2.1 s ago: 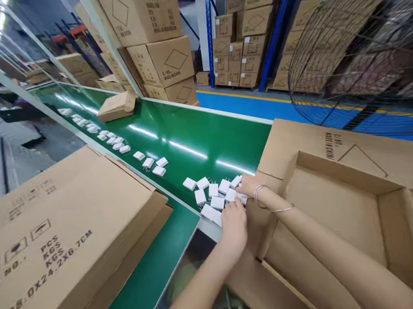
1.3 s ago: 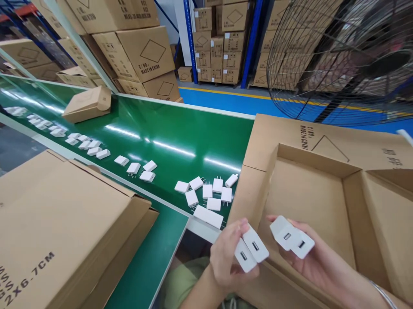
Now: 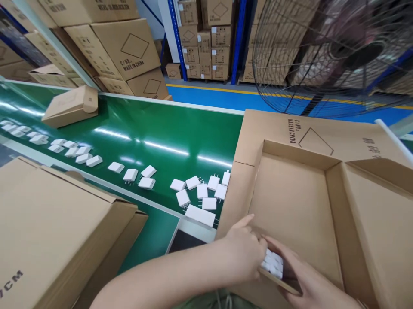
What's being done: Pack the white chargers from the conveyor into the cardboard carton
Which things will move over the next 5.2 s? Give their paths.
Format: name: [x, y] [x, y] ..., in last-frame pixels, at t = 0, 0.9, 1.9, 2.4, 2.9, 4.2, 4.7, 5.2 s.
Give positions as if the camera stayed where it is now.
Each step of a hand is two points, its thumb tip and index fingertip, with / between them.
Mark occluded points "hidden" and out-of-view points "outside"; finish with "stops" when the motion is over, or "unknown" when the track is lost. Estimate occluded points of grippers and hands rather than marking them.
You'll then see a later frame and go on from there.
pair of white chargers: [266, 258] [241, 240] stops
pair of white chargers: [276, 265] [253, 247] stops
pair of white chargers: [185, 184] [189, 179] [220, 201] [223, 205] [320, 256] hidden hidden hidden
pair of white chargers: [223, 185] [226, 176] [244, 208] [248, 212] [331, 266] hidden hidden hidden
pair of white chargers: hidden hidden [168, 185] [168, 185] [168, 185] [197, 181] [228, 236] [349, 268]
pair of white chargers: hidden hidden hidden hidden [223, 192] [216, 190] [235, 240] [363, 268]
left hand: [260, 276]/[260, 243] [189, 182]/[192, 174] [212, 184]/[226, 191] [213, 189]/[231, 198] [326, 275]/[313, 244] [199, 186]/[196, 179] [216, 247]/[231, 227] [342, 279]/[339, 254]
right hand: [284, 285]/[262, 238] [232, 176]/[225, 175] [235, 215]/[234, 196] [239, 221]/[237, 200] [329, 274]/[318, 266] [211, 193]/[216, 186] [240, 238]/[226, 228] [352, 269]/[340, 246]

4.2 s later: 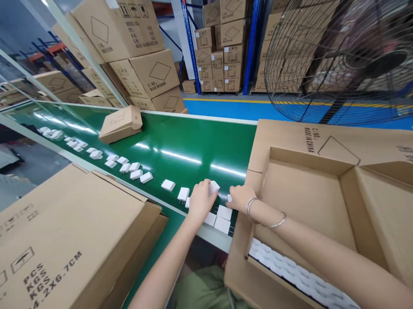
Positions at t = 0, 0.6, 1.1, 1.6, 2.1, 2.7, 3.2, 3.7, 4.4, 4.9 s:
pair of white chargers: [212, 189] [244, 244] [384, 290] hidden hidden hidden hidden hidden hidden hidden
pair of white chargers: [230, 197] [252, 244] [404, 294] hidden hidden hidden hidden hidden hidden hidden
pair of white chargers: [217, 221] [217, 221] [217, 221] [217, 221] [217, 221] [217, 221] [227, 223] [249, 214] [273, 238] [256, 243]
pair of white chargers: hidden [212, 197] [212, 197] [212, 197] [218, 194] [222, 188] [269, 208] [291, 226] [292, 244] [276, 253]
left hand: [215, 193]/[212, 186] [233, 251]/[248, 231] [375, 301]/[369, 273] [257, 231]/[269, 232] [204, 218]/[211, 213] [214, 225]/[218, 217] [231, 229]/[232, 228] [242, 204]/[250, 212] [282, 247]/[281, 227] [254, 231]/[257, 225]
right hand: [226, 201]/[230, 194] [256, 245]/[243, 232] [391, 296]/[374, 267] unknown

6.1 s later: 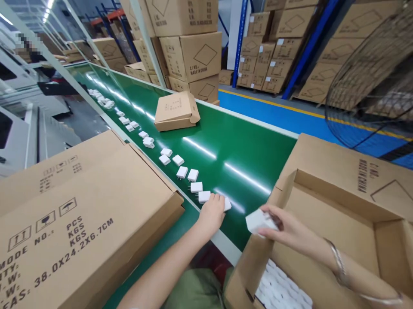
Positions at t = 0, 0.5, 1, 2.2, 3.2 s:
pair of white chargers: [223, 203] [258, 272] outside outside hidden
pair of white chargers: [261, 223] [302, 289] outside outside hidden
pair of white chargers: [187, 173] [187, 173] [187, 173] [187, 173] [209, 194]
pair of white chargers: [201, 191] [201, 191] [201, 191] [201, 191] [243, 231]
left hand: [221, 213]/[223, 203] [261, 279]/[277, 264] outside outside [219, 216]/[225, 209]
right hand: [259, 232]/[255, 220] [316, 288]/[293, 277] outside outside [235, 231]/[233, 221]

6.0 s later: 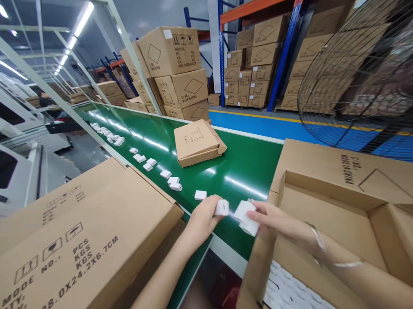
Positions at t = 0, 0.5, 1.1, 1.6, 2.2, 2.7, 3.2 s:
pair of white chargers: [221, 208] [276, 264] [269, 253] [301, 250] [282, 260] hidden hidden
pair of white chargers: [247, 217] [309, 266] [300, 256] [325, 246] [308, 277] hidden hidden
pair of white chargers: [174, 183] [174, 183] [174, 183] [174, 183] [174, 183] [181, 195] [195, 207]
white charger: [201, 195] [201, 195] [201, 195] [201, 195] [201, 195] [217, 211] [186, 193]
left hand: [221, 216]/[225, 205] [272, 263]/[280, 244] [269, 257]/[276, 239] [285, 250]/[298, 237] [273, 248]/[284, 243] [197, 203]/[200, 199] [209, 210]/[210, 200]
right hand: [245, 213]/[243, 216] [313, 246]/[289, 249] [303, 241]/[282, 243] [319, 244]/[321, 245] [301, 248]/[297, 256] [223, 215]/[219, 210] [183, 187]/[188, 189]

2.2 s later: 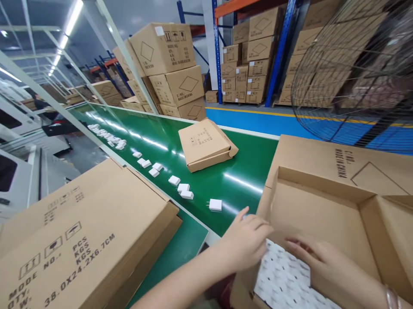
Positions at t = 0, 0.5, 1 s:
pair of white chargers: [185, 191] [178, 192] [196, 206]
white charger: [216, 205] [198, 208] [169, 188]
left hand: [262, 240]/[273, 236] [192, 200]/[196, 196] [205, 206]/[206, 197]
right hand: [290, 240]/[287, 247] [218, 211]/[214, 207] [179, 185]/[184, 187]

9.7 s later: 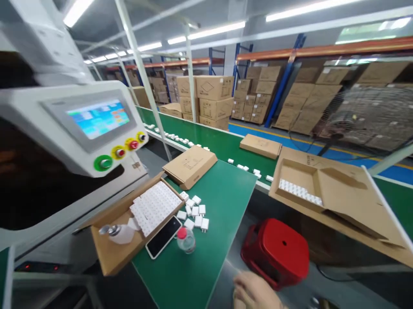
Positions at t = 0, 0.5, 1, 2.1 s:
pair of white chargers: hidden hidden [269, 178] [310, 181]
right hand: [243, 277]/[237, 278] [252, 200]/[253, 199] [269, 181]/[270, 179] [313, 178]/[306, 179]

